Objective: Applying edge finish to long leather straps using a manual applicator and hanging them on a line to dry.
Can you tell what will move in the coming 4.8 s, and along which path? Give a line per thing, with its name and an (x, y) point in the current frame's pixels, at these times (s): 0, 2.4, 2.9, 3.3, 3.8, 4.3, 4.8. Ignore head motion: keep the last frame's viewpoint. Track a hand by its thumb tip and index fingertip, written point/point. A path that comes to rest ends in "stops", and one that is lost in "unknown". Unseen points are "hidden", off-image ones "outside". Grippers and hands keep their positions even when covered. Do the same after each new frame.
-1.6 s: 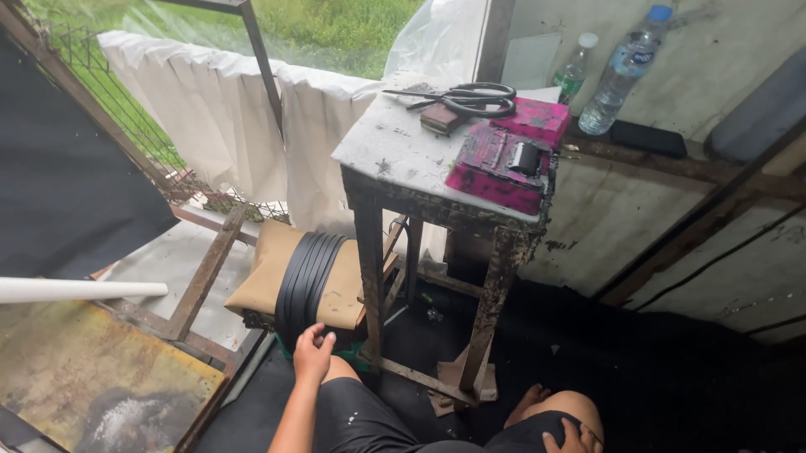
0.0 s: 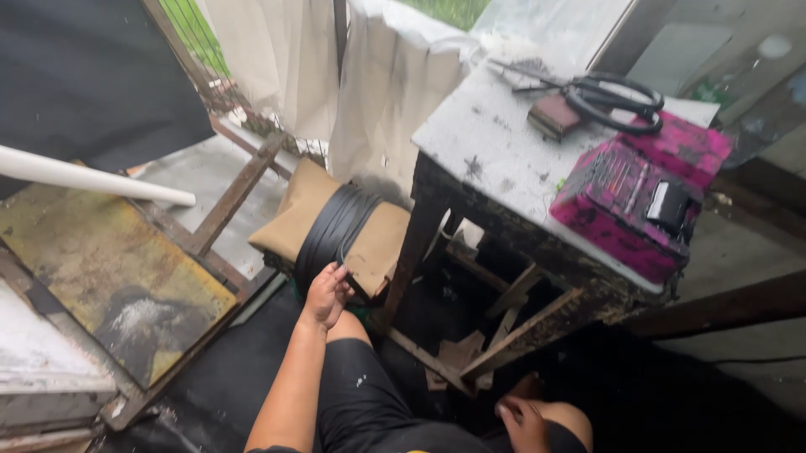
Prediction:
long black leather strap: (345, 242) (442, 391) (563, 428) (609, 337) (608, 299) (510, 120) (492, 105)
left hand: (344, 266)/(346, 268) (276, 290)/(253, 269) (550, 427)/(550, 423) (499, 324)/(508, 313) (461, 280)/(475, 260) (373, 78)/(371, 65) (390, 74)/(391, 54)
right hand: (502, 406)/(505, 398) outside (577, 438)/(580, 449) (740, 380)/(736, 354) outside (746, 220)/(722, 197) (685, 187)/(655, 187)

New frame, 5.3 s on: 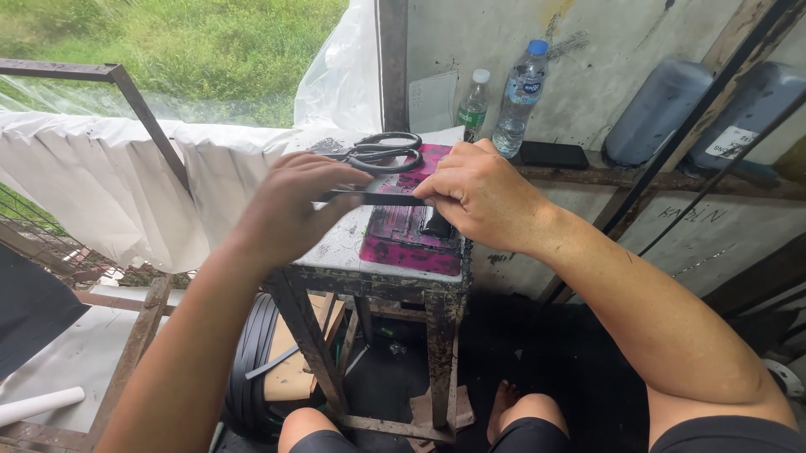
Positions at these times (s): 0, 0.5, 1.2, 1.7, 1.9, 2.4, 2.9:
long black leather strap: (378, 199) (277, 191) (286, 188) (291, 188) (291, 188) (472, 208) (496, 212)
left hand: (358, 199)/(369, 180) (395, 200)/(403, 191) (407, 200)/(413, 193) (417, 203)/(415, 199) (416, 203)/(417, 198) (415, 204)/(418, 198) (415, 208)/(424, 203)
right hand: (428, 197)/(420, 202) (427, 198)/(421, 205) (443, 203)/(436, 208) (466, 204)/(457, 208) (482, 204)/(474, 208) (531, 210)/(527, 217) (595, 220)/(586, 226)

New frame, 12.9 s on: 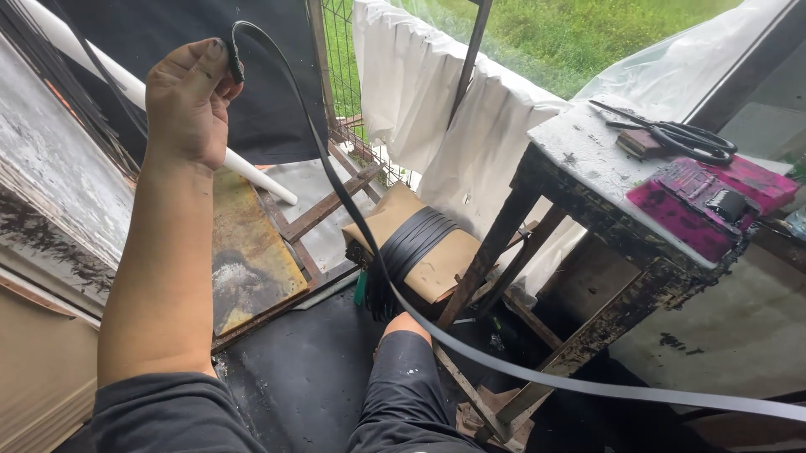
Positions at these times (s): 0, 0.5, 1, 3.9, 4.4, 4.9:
long black leather strap: (409, 308) (370, 319) (301, 312) outside outside outside
left hand: (219, 45)/(228, 48) (197, 38)/(206, 38) (187, 45)/(191, 45) outside unknown

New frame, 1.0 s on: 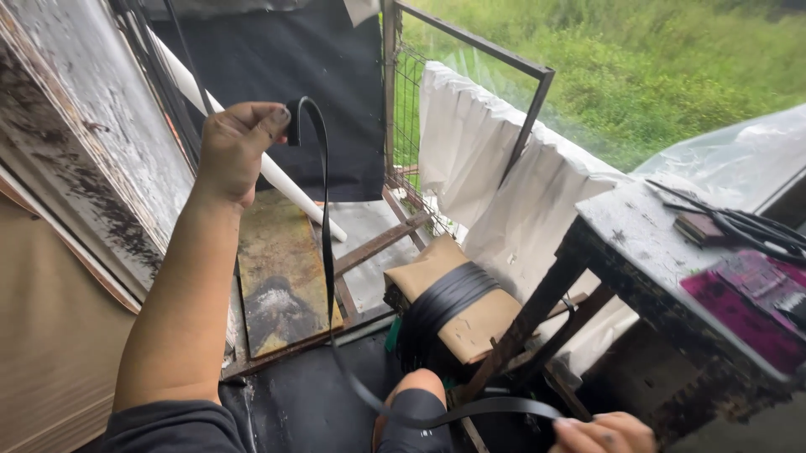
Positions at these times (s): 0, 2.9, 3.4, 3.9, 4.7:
long black leather strap: (335, 346) outside outside outside outside
left hand: (286, 112)/(289, 112) outside unknown
right hand: (563, 430)/(557, 425) (323, 76)/(322, 77) unknown

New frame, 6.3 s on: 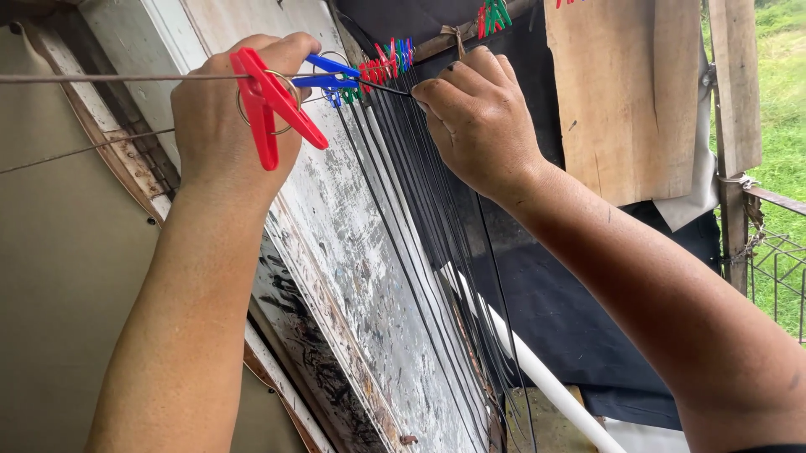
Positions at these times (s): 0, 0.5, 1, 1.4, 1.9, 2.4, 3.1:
long black leather strap: (499, 283) (497, 287) (512, 294) (503, 303) (464, 289) (453, 273) (455, 250)
blue plastic clothespin: (327, 73) (342, 70) (352, 69) (359, 58) (377, 56) stops
left hand: (297, 85)/(315, 47) (289, 92)/(327, 43) (301, 99)/(340, 42) (301, 68)/outside (299, 143)/(296, 105) (348, 266)/(340, 240) (343, 269)/(339, 250)
right hand: (427, 90)/(422, 99) (431, 88)/(425, 99) (435, 91)/(429, 103) (426, 97)/(421, 98) (411, 108)/(396, 100) (408, 113)/(396, 100) (412, 103)/(402, 89)

